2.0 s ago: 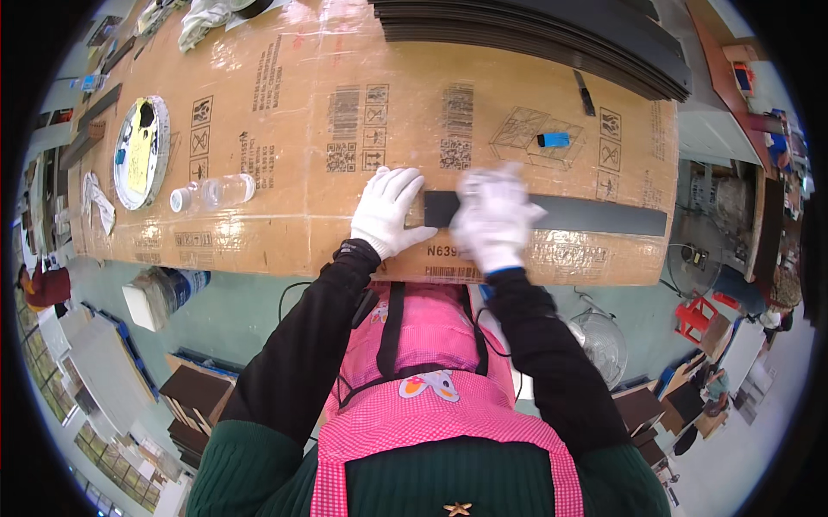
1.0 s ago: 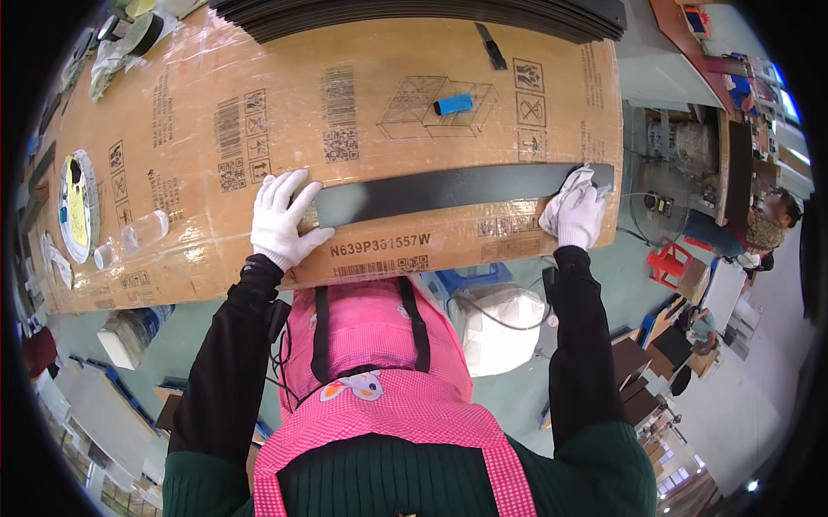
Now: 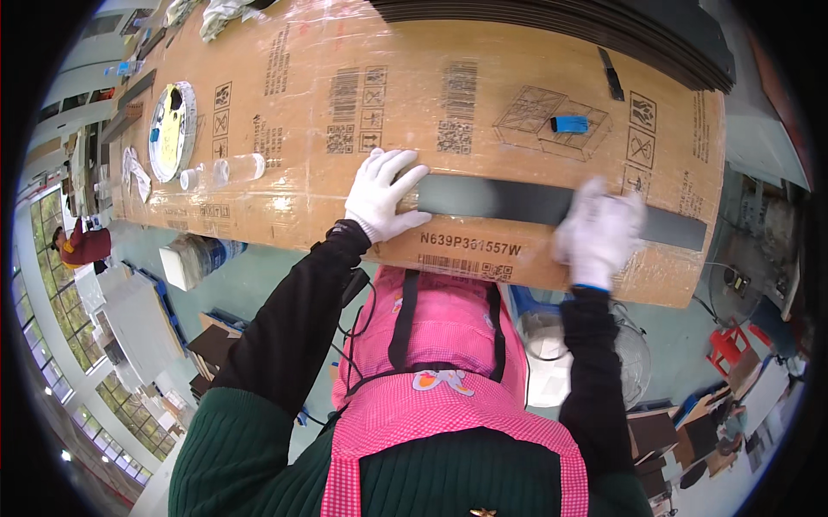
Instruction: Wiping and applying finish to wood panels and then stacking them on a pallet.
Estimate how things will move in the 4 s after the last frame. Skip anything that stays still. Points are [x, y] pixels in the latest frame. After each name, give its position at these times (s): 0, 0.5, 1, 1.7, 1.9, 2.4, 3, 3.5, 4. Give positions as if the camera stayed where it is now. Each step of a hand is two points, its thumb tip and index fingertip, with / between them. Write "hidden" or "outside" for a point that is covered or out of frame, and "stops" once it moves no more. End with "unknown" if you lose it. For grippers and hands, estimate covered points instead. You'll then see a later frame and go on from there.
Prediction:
white wiping rag: [589, 222] [571, 212] [494, 196] [570, 199] [570, 198] [559, 199] [466, 205] [461, 193] [457, 196]
clear plastic bottle with white cap: [224, 172] [224, 172] [287, 142] [386, 254] [385, 260] [350, 206] [291, 154] stops
left hand: [424, 214]/[427, 167] [281, 193]/[254, 191] [336, 141]/[318, 117] [416, 241]/[406, 234] [415, 248]/[407, 243] [380, 222]/[368, 188] [353, 180]/[320, 158] [434, 210]/[425, 157] [435, 210]/[422, 154]
right hand: [592, 197]/[603, 207] [572, 198]/[583, 199] [496, 190]/[509, 179] [578, 184]/[598, 191] [576, 184]/[596, 190] [570, 187]/[587, 187] [450, 199]/[463, 169] [438, 176]/[456, 166] [438, 177]/[455, 162]

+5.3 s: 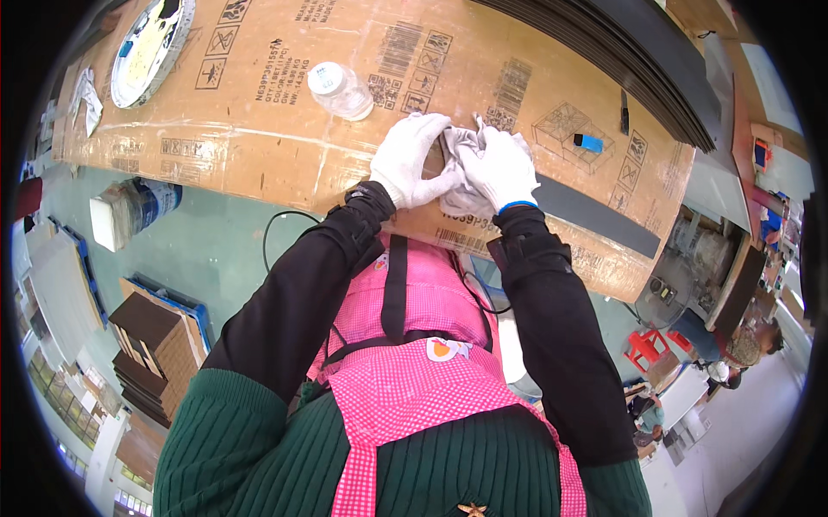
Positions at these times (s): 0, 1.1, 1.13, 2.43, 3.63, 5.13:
long black wood panel: [563, 202] [563, 202] [563, 202] [563, 202] [563, 202] [538, 224]
white wiping rag: [470, 168] [485, 171] [498, 179] [609, 234] [519, 217] [600, 222]
left hand: [452, 175]/[446, 117] [441, 173]/[439, 119] [440, 175]/[440, 120] [503, 202]/[519, 162] [387, 221]/[413, 169] [415, 269]/[429, 229]
right hand: [460, 151]/[477, 133] [507, 153]/[525, 150] [516, 161]/[535, 159] [625, 206]/[626, 215] [478, 226]/[475, 221] [569, 220]/[572, 213]

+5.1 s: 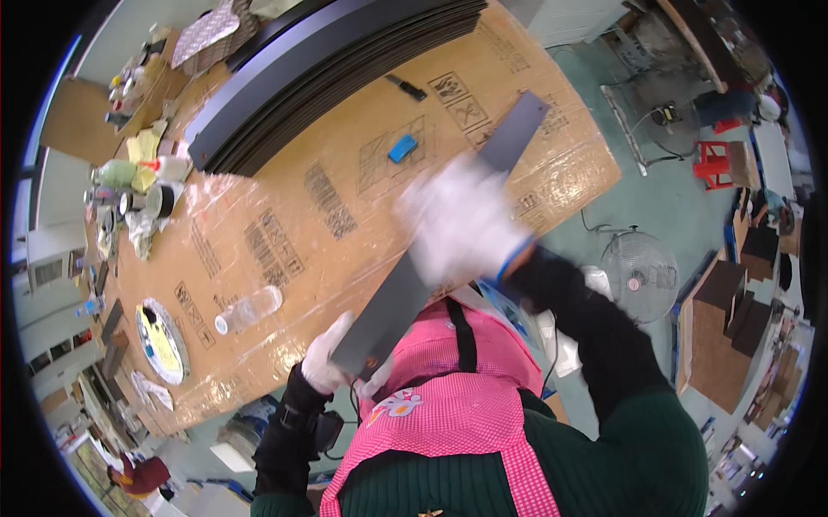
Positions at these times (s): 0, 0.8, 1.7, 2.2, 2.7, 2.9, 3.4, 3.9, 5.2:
long black wood panel: [433, 246] [426, 251] [384, 290] [392, 274] [387, 274] [386, 274] [394, 269] [394, 272] [394, 296]
white wiping rag: [440, 207] [568, 161] [419, 249] [525, 150] [540, 141] stops
blue sponge block: [402, 147] [402, 147] [402, 147] [402, 147] [417, 127] [452, 143] [463, 145] [466, 146] [210, 247]
left hand: [370, 360]/[362, 328] [310, 343]/[338, 349] [281, 364]/[320, 390] [306, 381]/[310, 379] [324, 348]/[314, 352] [394, 300]/[356, 266] [399, 291]/[370, 261] [401, 293]/[370, 263] [366, 336]/[336, 310]
right hand: [434, 226]/[439, 214] [570, 137]/[575, 143] [414, 238]/[415, 220] [508, 116]/[519, 109] [423, 137]/[415, 125] [457, 148]/[447, 132] [472, 157]/[462, 145] [475, 160]/[466, 148] [228, 239]/[234, 220]

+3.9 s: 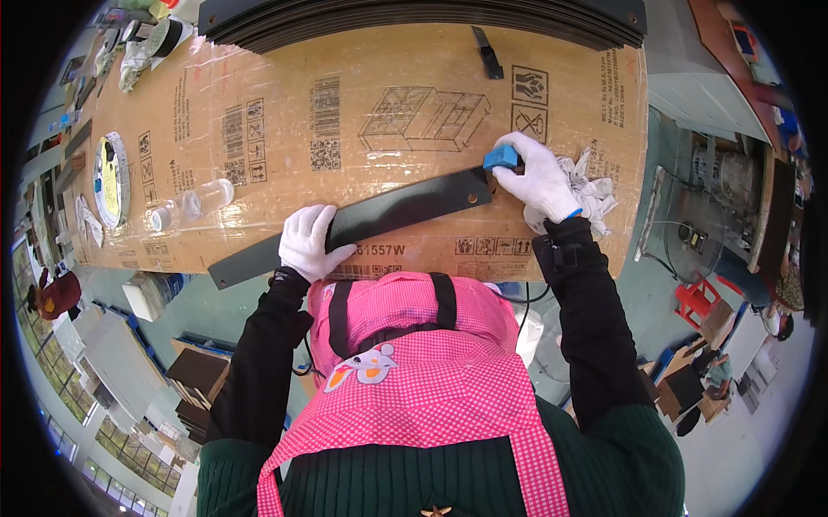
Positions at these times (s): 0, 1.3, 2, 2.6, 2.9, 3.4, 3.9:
long black wood panel: [353, 221] [295, 248] [307, 240] [308, 237] [303, 240] [316, 215] [322, 206]
clear plastic bottle with white cap: [193, 204] [193, 204] [181, 206] [170, 56] stops
blue sponge block: [501, 158] [181, 115] [165, 116] [165, 116] [173, 100] [168, 89] [168, 89]
left hand: [349, 246]/[333, 206] [296, 269]/[278, 232] [298, 266]/[290, 227] [292, 263]/[291, 229] [290, 260]/[292, 229] [274, 259]/[271, 225] [249, 244]/[245, 202]
right hand: [500, 170]/[499, 152] [206, 108]/[223, 88] [216, 211]/[208, 184] [197, 64]/[223, 25] [194, 100]/[204, 81] [174, 197]/[180, 164] [498, 158]/[536, 140]

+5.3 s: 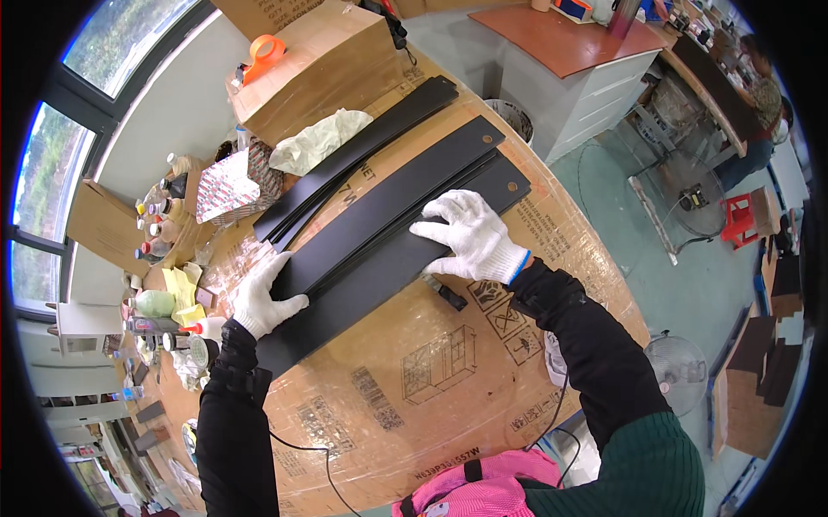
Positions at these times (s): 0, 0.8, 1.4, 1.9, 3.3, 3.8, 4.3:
long black wood panel: [375, 211] [376, 234] hidden hidden hidden hidden hidden
black-handled scraper blade: [448, 293] [448, 293] [448, 293] [448, 293] [444, 290] [560, 264] [557, 281]
stack of black wood panels: [382, 252] [382, 252] [360, 262] [383, 255] [379, 259] [376, 256] [374, 278]
left hand: [300, 300]/[284, 255] [304, 313]/[283, 270] [240, 367]/[237, 363] [240, 372]/[260, 351] [230, 361]/[246, 348] [229, 357]/[243, 344] [229, 371]/[242, 358]
right hand: [433, 270]/[420, 229] [495, 159]/[505, 143] [494, 150]/[496, 138] [547, 153]/[534, 154] [444, 309]/[447, 283] [551, 272]/[556, 251] [522, 175]/[517, 169]

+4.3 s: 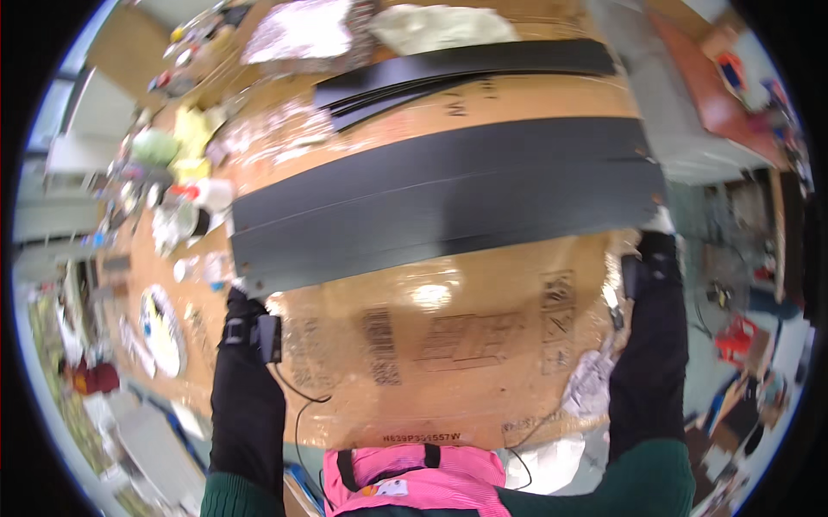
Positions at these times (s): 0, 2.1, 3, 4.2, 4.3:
stack of black wood panels: [446, 200] [324, 413] [344, 413] [361, 409] [380, 391]
left hand: [230, 240]/[251, 228] [257, 444]/[242, 417] [247, 422]/[260, 411] [301, 480]/[317, 464] [306, 478]/[324, 462]
right hand: [644, 190]/[640, 179] [449, 310]/[446, 281] [504, 304]/[489, 298] [394, 233]/[396, 213] [468, 206]/[458, 193]

